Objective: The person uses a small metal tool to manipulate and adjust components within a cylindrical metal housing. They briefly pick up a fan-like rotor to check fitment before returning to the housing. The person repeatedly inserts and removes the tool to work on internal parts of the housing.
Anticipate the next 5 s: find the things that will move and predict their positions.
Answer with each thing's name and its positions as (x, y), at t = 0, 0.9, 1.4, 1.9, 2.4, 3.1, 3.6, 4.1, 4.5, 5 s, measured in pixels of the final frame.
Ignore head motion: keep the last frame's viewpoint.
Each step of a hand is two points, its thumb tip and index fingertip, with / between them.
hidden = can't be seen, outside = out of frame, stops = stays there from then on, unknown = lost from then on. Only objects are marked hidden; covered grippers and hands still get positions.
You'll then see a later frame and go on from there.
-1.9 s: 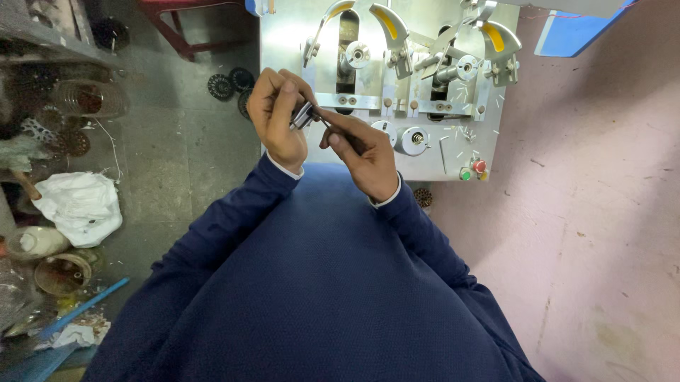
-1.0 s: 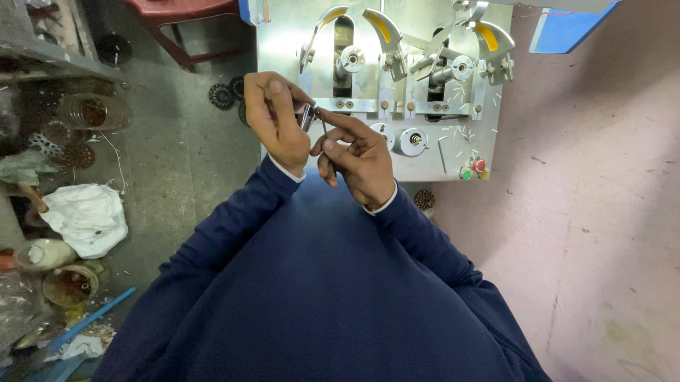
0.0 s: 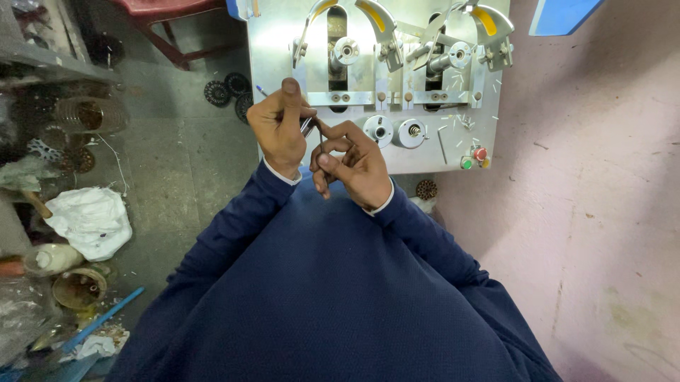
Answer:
small cylindrical metal housing: (307, 125) (303, 121) (302, 124) (307, 122) (312, 119) (323, 137) (321, 137) (324, 138) (328, 142) (329, 141)
thin L-shaped hex key: (321, 138) (332, 133) (321, 138) (322, 138) (325, 136) (343, 140) (356, 142) (349, 146) (359, 156) (366, 149)
left hand: (289, 86)/(310, 115) (293, 76)/(303, 105) (291, 80)/(297, 114) (289, 81)/(298, 112) (311, 79)/(293, 112) (323, 91)/(333, 115) (322, 89)/(331, 107) (328, 96)/(338, 111) (334, 100)/(345, 118) (336, 96)/(352, 119)
right hand: (321, 154)/(319, 130) (332, 149)/(328, 112) (325, 152)/(316, 122) (329, 153)/(318, 125) (328, 152)/(321, 125) (362, 141)/(350, 132) (361, 144)/(372, 134) (358, 148)/(359, 140) (345, 159)/(361, 148) (352, 161)/(369, 127)

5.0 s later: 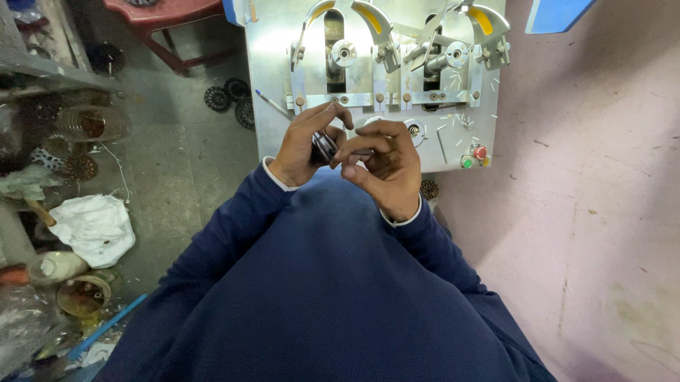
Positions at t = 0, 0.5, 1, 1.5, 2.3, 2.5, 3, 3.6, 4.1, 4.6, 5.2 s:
small cylindrical metal housing: (325, 146) (330, 149) (332, 149) (330, 148) (317, 151) (315, 153) (315, 142) (321, 130) (318, 126) (312, 124) (309, 124)
thin L-shaped hex key: (361, 154) (363, 148) (365, 145) (373, 133) (334, 146) (335, 145) (353, 135) (353, 133) (357, 135) (329, 144) (323, 141)
left hand: (331, 101)/(348, 123) (334, 103)/(358, 123) (334, 101)/(361, 124) (332, 102)/(353, 126) (323, 119)/(323, 142) (324, 126)/(322, 136) (313, 122)/(327, 133) (309, 101)/(323, 109) (314, 96)/(324, 122) (310, 97)/(301, 100) (310, 95)/(298, 115)
right hand: (348, 166)/(364, 132) (364, 152)/(359, 141) (363, 150)/(371, 137) (376, 138)/(376, 128) (344, 143)/(343, 139) (343, 141)/(342, 138) (364, 132)/(364, 128) (347, 136)/(346, 126) (358, 136)/(355, 125) (331, 153)/(325, 121) (329, 156)/(320, 125)

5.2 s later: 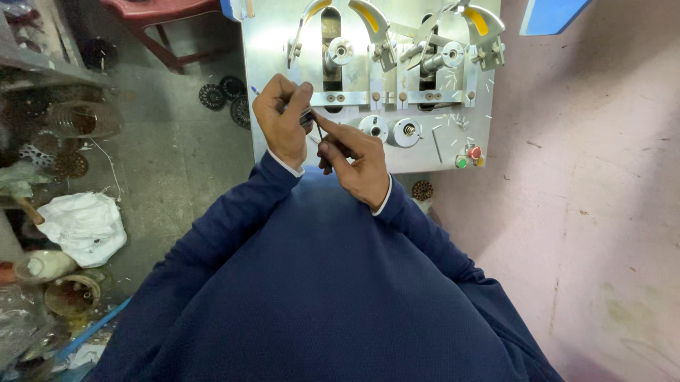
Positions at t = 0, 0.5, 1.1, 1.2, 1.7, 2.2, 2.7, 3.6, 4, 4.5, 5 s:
small cylindrical metal housing: (306, 116) (312, 125) (327, 129) (327, 128) (330, 130) (332, 134) stops
thin L-shaped hex key: (320, 133) (335, 137) (362, 124) (360, 124) (364, 131) (362, 134) (365, 132) (364, 130) (368, 124) (368, 126) (367, 131)
left hand: (307, 87)/(295, 107) (307, 85)/(313, 117) (317, 88)/(329, 118) (316, 89)/(328, 120) (326, 93)/(334, 122) (333, 95)/(338, 124) (337, 97)/(340, 121) (338, 99)/(345, 120) (345, 103)/(346, 123) (344, 103)/(343, 119) (343, 103)/(341, 119)
right hand: (325, 147)/(317, 116) (336, 143)/(330, 127) (359, 129)/(365, 119) (358, 130)/(362, 119) (354, 135)/(353, 122) (357, 136)/(351, 129) (356, 135)/(367, 126) (356, 140)/(372, 116) (366, 131)/(379, 116) (371, 129)/(375, 116) (369, 130)/(369, 122)

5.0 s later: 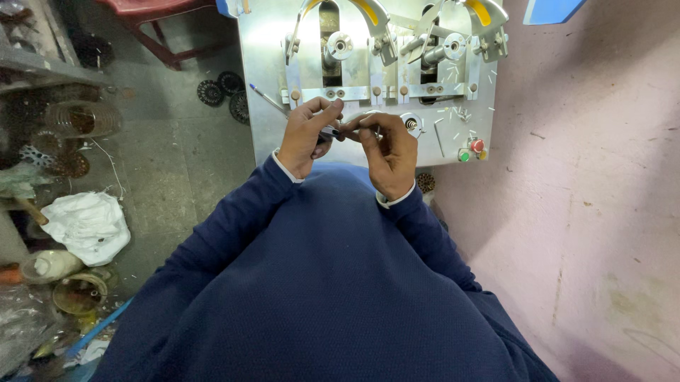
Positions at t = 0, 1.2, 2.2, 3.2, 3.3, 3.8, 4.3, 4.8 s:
small cylindrical metal housing: (329, 132) (316, 128) (304, 117) (286, 135) (287, 134) (312, 136) (287, 156) (300, 204)
thin L-shaped hex key: (361, 131) (363, 134) hidden (381, 153) (387, 153) (400, 142) (388, 147) (394, 167)
left hand: (337, 101)/(335, 117) (313, 84)/(331, 110) (307, 114)/(316, 107) (279, 139)/(286, 118) (281, 140)/(288, 119) (308, 138)/(309, 125) (283, 158)/(276, 145) (312, 210)/(292, 196)
right hand: (364, 129)/(364, 121) (355, 138)/(360, 125) (341, 141)/(343, 135) (379, 159)/(381, 152) (388, 157)/(387, 149) (403, 147)/(407, 142) (397, 143)/(404, 135) (335, 201)/(323, 178)

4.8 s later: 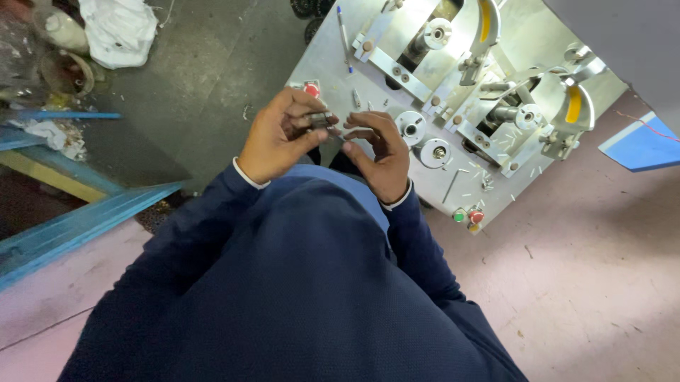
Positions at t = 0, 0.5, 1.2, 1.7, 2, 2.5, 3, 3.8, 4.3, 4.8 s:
small cylindrical metal housing: (319, 120) (270, 132) (244, 79) (293, 55) (275, 5) outside hidden hidden outside outside
left hand: (324, 134)/(319, 107) (270, 141)/(264, 130) (198, 61)/(191, 54) outside outside outside (89, 3)/(92, 12) outside outside outside
right hand: (346, 147)/(355, 119) (279, 138)/(276, 116) (259, 72)/(250, 66) (305, 45)/(301, 43) outside outside outside outside outside outside

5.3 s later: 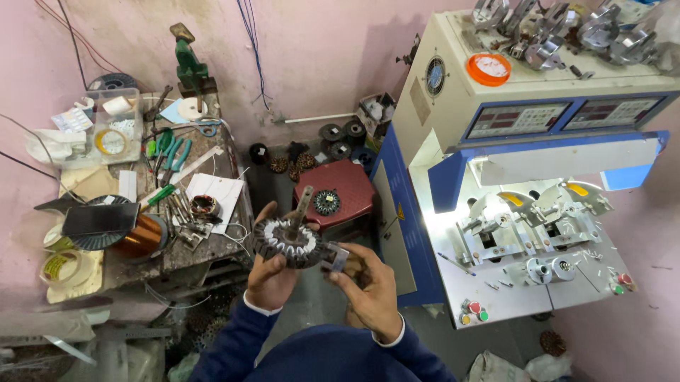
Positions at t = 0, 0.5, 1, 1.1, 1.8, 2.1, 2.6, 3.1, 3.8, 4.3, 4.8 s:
small cylindrical metal housing: (335, 258) (336, 192) (273, 205) (264, 210) (263, 219) (264, 222) (260, 218) (247, 211) (252, 225) (213, 189) (181, 107)
slotted fan rotor with shaft: (289, 240) (265, 148) (244, 151) (241, 151) (242, 161) (240, 167) (199, 123) (226, 154) (230, 167) (212, 130) (184, 91)
left hand: (280, 260)/(276, 203) (252, 205)/(245, 76) (198, 218)/(237, 163) (192, 219)/(232, 164) (181, 232)/(225, 172) (179, 237)/(226, 172) (135, 208)/(182, 138) (182, 233)/(210, 178) (184, 248)/(227, 189) (160, 168)/(221, 105) (120, 87)/(184, 67)
right hand: (332, 275)/(338, 244) (321, 211)/(357, 176) (266, 212)/(293, 191) (256, 217)/(287, 197) (253, 225)/(283, 208) (249, 225)/(278, 210) (250, 223)/(276, 210) (236, 221)/(264, 200) (240, 222)/(240, 226) (196, 199)/(230, 191) (174, 135)/(170, 78)

